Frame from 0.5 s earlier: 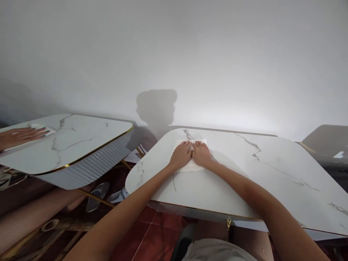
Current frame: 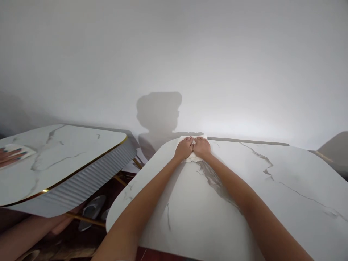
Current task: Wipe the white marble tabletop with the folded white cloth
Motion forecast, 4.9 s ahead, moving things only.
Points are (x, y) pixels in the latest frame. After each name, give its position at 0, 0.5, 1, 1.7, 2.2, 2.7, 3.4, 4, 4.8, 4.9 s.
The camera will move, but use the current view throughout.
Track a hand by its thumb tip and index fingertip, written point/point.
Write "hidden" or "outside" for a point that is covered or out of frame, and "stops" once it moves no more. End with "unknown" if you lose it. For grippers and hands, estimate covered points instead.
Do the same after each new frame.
folded white cloth: (193, 148) (208, 150) (184, 185) (205, 196) (203, 154) (212, 147) (202, 168) (206, 224) (214, 153) (214, 150)
left hand: (192, 144)/(195, 139) (207, 146)/(211, 141) (182, 177)/(186, 166) (203, 187)/(204, 173) (202, 150)/(204, 144) (211, 142)/(213, 138) (202, 164)/(205, 155) (204, 211)/(206, 190) (214, 146)/(216, 145) (214, 143)/(215, 143)
right hand: (195, 144)/(194, 141) (209, 147)/(210, 141) (184, 179)/(187, 167) (209, 189)/(205, 176) (206, 150)/(204, 146) (215, 142)/(214, 139) (205, 165)/(205, 156) (210, 216)/(204, 195) (217, 148)/(215, 145) (217, 144)/(214, 141)

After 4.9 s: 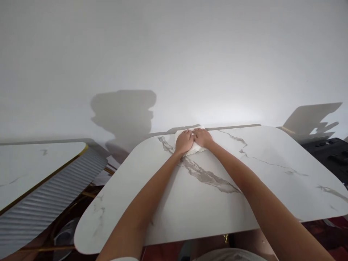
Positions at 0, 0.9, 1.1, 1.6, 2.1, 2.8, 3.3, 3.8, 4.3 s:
folded white cloth: (193, 141) (200, 152) (191, 170) (202, 204) (206, 153) (216, 139) (210, 191) (238, 188) (218, 149)
left hand: (191, 134)/(193, 134) (198, 148)/(200, 141) (189, 165)/(191, 155) (199, 195)/(198, 177) (204, 149)/(206, 144) (214, 136)/(217, 132) (209, 183)/(210, 168) (238, 181)/(237, 167) (217, 144)/(220, 140)
right hand: (195, 135)/(192, 133) (201, 149)/(200, 141) (192, 167)/(192, 156) (205, 196)/(199, 180) (209, 149)/(204, 144) (217, 138)/(217, 131) (214, 185)/(210, 169) (243, 181)/(235, 167) (221, 144)/(217, 139)

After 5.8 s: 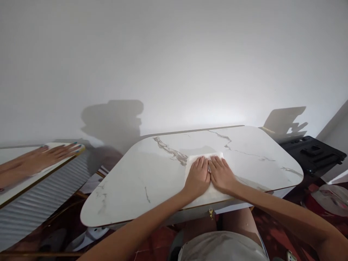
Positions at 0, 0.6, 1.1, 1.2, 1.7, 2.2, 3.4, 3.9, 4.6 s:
folded white cloth: (208, 178) (221, 154) (210, 136) (212, 135) (222, 140) (213, 169) (219, 137) (229, 134) (229, 176)
left hand: (207, 171)/(209, 158) (220, 149)/(223, 145) (210, 132)/(212, 131) (213, 131)/(214, 130) (223, 136)/(224, 134) (213, 164)/(215, 154) (219, 132)/(222, 132) (230, 131)/(231, 129) (227, 171)/(230, 158)
right hand: (212, 171)/(208, 161) (224, 150)/(221, 143) (214, 132)/(211, 130) (216, 131)/(213, 129) (226, 136)/(224, 132) (216, 165)/(214, 155) (223, 134)/(220, 130) (233, 132)/(229, 128) (234, 172)/(229, 159)

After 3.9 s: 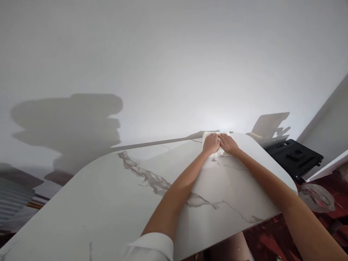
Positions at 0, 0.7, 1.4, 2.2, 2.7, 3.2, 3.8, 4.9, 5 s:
folded white cloth: (217, 144) (219, 202) (230, 161) (228, 143) (240, 174) (257, 177) (226, 144) (267, 160) (268, 167)
left hand: (218, 140)/(220, 138) (217, 196)/(220, 176) (228, 156)/(231, 152) (228, 139)/(230, 137) (240, 169)/(241, 157) (259, 173)/(254, 159) (226, 139)/(228, 135) (269, 155)/(268, 150) (271, 161)/(270, 155)
right hand: (221, 141)/(218, 136) (225, 197)/(218, 179) (232, 157)/(228, 149) (231, 140)/(229, 135) (244, 170)/(240, 159) (261, 172)/(254, 161) (228, 140)/(226, 135) (270, 157)/(265, 150) (272, 163)/(267, 155)

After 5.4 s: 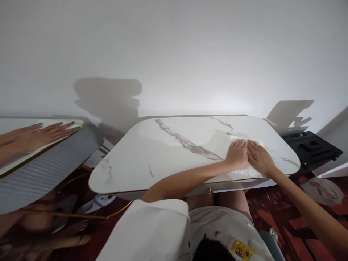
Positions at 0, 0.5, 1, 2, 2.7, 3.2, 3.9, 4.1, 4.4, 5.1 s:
folded white cloth: (246, 158) (156, 174) (120, 160) (160, 122) (133, 148) (132, 173) (151, 134) (152, 129) (163, 123) (158, 141)
left hand: (246, 152)/(247, 142) (152, 166)/(160, 153) (117, 153)/(128, 143) (156, 117)/(162, 114) (133, 142)/(141, 135) (127, 167)/(135, 154) (148, 130)/(153, 124) (148, 124)/(152, 119) (161, 118)/(165, 114) (156, 133)/(163, 128)
right hand: (248, 153)/(244, 142) (154, 170)/(156, 154) (116, 156)/(125, 143) (158, 119)/(161, 114) (133, 144)/(139, 134) (129, 168)/(132, 153) (150, 131)/(151, 125) (150, 125)/(152, 120) (162, 119)/(164, 115) (155, 137)/(162, 128)

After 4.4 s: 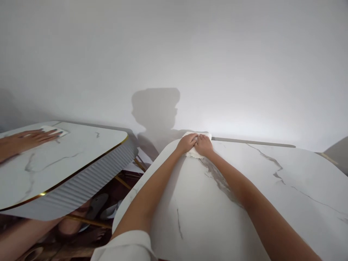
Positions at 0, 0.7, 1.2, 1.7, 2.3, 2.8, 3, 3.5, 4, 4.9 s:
folded white cloth: (196, 145) (191, 169) (172, 211) (207, 175) (205, 147) (226, 152) (220, 164) (189, 213) (227, 205) (224, 145)
left hand: (195, 139)/(199, 135) (191, 161)/(197, 154) (168, 200)/(178, 183) (204, 167)/(209, 158) (204, 142)/(207, 137) (225, 147)/(229, 142) (219, 157)/(224, 151) (186, 202)/(195, 184) (225, 195)/(228, 179) (223, 140)/(226, 137)
right hand: (196, 141)/(198, 136) (190, 166)/(196, 154) (169, 211)/(175, 187) (207, 171)/(207, 159) (206, 144)/(206, 138) (226, 150)/(227, 142) (220, 162)/(222, 152) (188, 212)/(191, 187) (229, 203)/(225, 182) (226, 143)/(224, 136)

